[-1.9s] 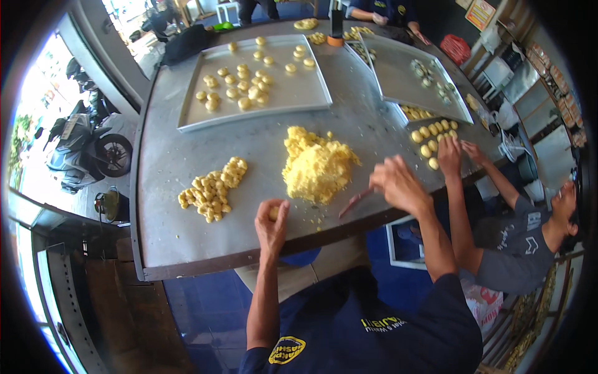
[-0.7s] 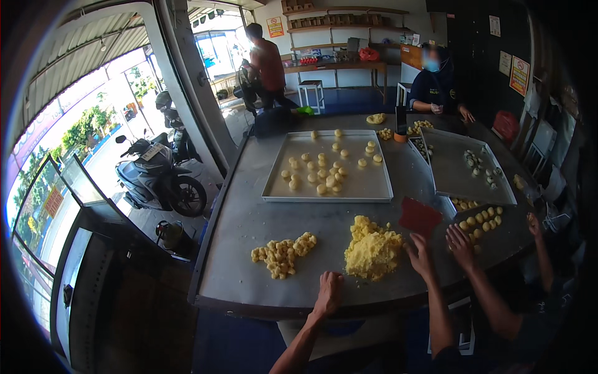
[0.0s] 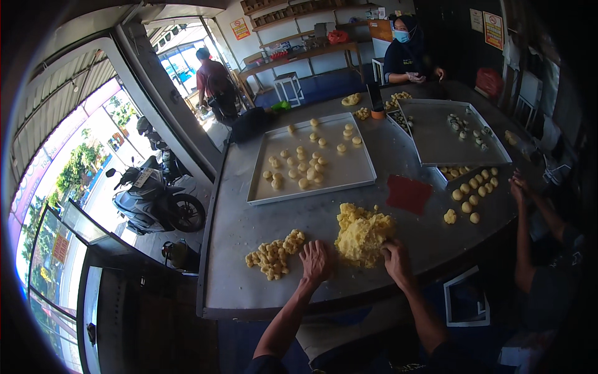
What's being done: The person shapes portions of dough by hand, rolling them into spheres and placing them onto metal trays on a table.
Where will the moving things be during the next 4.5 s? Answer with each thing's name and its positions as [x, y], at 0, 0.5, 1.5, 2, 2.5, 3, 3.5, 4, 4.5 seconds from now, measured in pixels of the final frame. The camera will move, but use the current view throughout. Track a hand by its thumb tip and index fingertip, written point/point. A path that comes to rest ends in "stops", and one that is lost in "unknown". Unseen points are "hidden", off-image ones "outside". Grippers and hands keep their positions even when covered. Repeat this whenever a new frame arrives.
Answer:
left hand: [328, 249]/[322, 245] [302, 231]/[297, 214] [286, 233]/[287, 234] [298, 248]/[299, 245] [323, 274]/[317, 266] [328, 250]/[319, 237] [324, 269]/[319, 263] [320, 269]/[318, 266] [326, 267]/[325, 265]
right hand: [384, 253]/[385, 243] [381, 253]/[385, 213] [383, 249]/[383, 240] [387, 252]/[390, 240] [398, 251]/[398, 236] [401, 252]/[397, 242] [401, 265]/[401, 250] [399, 266]/[396, 257] [392, 269]/[387, 260]

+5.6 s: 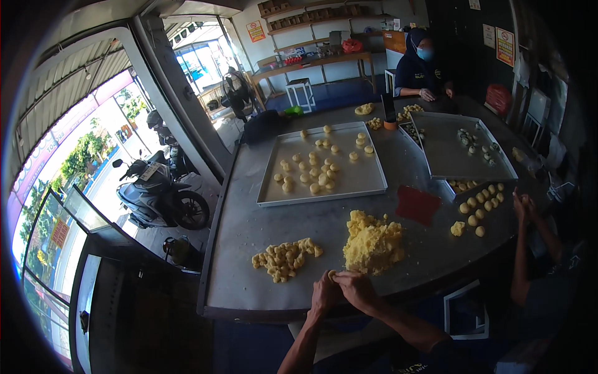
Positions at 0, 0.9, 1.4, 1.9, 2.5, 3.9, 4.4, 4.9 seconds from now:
left hand: [340, 278]/[336, 274] [339, 274]/[338, 277] [313, 267]/[323, 267] [337, 279]/[336, 272] [324, 250]/[320, 247] [292, 235]/[291, 234] [304, 252]/[300, 248] [314, 281]/[315, 273]
right hand: [338, 282]/[334, 276] [366, 265]/[366, 254] [389, 264]/[392, 249] [392, 267]/[392, 256] [397, 259]/[399, 246] [407, 264]/[404, 255] [402, 264]/[399, 256] [393, 264]/[393, 261]

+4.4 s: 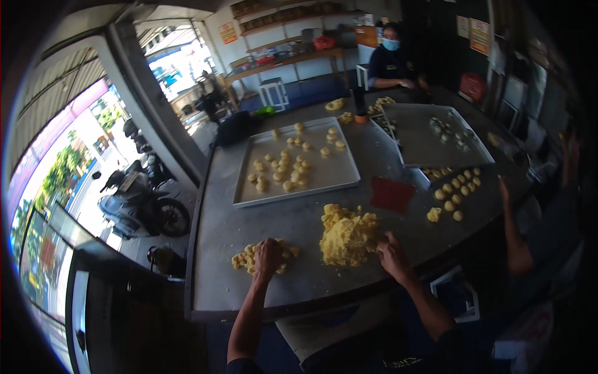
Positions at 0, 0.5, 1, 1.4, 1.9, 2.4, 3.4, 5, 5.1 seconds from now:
small yellow dough piece: hidden hidden hidden hidden [294, 279] [302, 280] [321, 283] [311, 275] [311, 275]
left hand: [282, 249]/[278, 246] [294, 277]/[294, 269] [300, 255]/[294, 247] [296, 254]/[293, 250] [292, 273]/[285, 269] [320, 264]/[328, 261] [330, 278]/[325, 279] [299, 257]/[299, 258] [302, 249]/[300, 249]
right hand: [381, 254]/[377, 246] [372, 255]/[371, 252] [376, 259]/[374, 255] [378, 254]/[381, 249] [369, 272]/[370, 263] [330, 273]/[326, 259] [329, 274]/[333, 260] [375, 244]/[370, 236] [379, 234]/[374, 226]

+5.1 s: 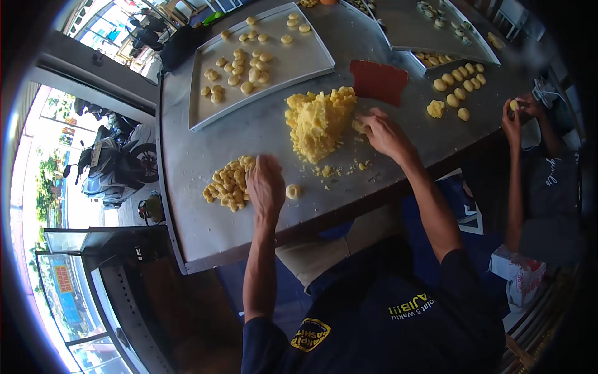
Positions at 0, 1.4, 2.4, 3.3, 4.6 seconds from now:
left hand: [275, 162]/[273, 163] [250, 159]/[249, 156] [283, 202]/[286, 187] [301, 160]/[287, 150] [320, 183]/[314, 175]
right hand: [368, 130]/[360, 120] [378, 148]/[369, 130] [379, 159]/[370, 149] [385, 147]/[374, 129] [316, 191]/[304, 184]

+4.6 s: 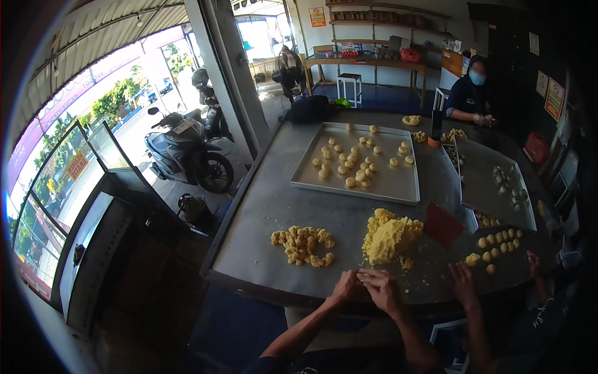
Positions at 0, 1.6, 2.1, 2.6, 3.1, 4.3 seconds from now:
left hand: [365, 281]/[363, 274] [369, 267]/[370, 273] [362, 265]/[366, 263] [351, 274]/[351, 268] [356, 255]/[352, 248] [314, 266]/[309, 260]
right hand: [366, 283]/[361, 273] [415, 270]/[419, 262] [405, 276]/[418, 263] [391, 273]/[402, 256] [405, 253]/[417, 225] [412, 270]/[418, 253]

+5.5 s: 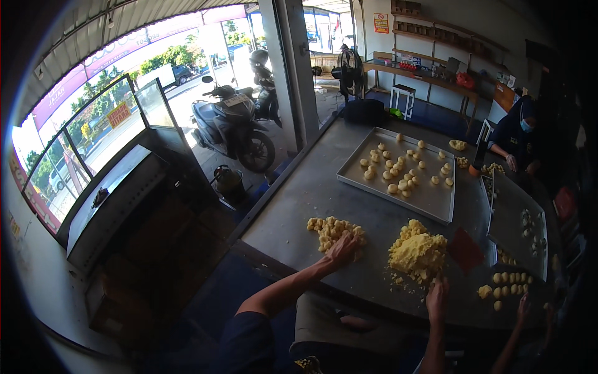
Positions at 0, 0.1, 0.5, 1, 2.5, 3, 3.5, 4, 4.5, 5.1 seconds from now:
left hand: [355, 250]/[357, 241] [353, 252]/[357, 243] [360, 279]/[364, 269] [377, 258]/[377, 243] [388, 275]/[385, 271] [383, 281]/[380, 276] [390, 285]/[390, 278] [393, 273]/[388, 282] [381, 269]/[384, 272] [363, 272]/[364, 268]
right hand: [433, 288]/[438, 273] [431, 296]/[434, 278] [431, 288]/[434, 277] [430, 289]/[432, 284] [400, 289]/[405, 277] [389, 282]/[388, 272] [394, 281]/[396, 273] [426, 271]/[435, 261] [421, 265]/[434, 256] [415, 286]/[420, 277]

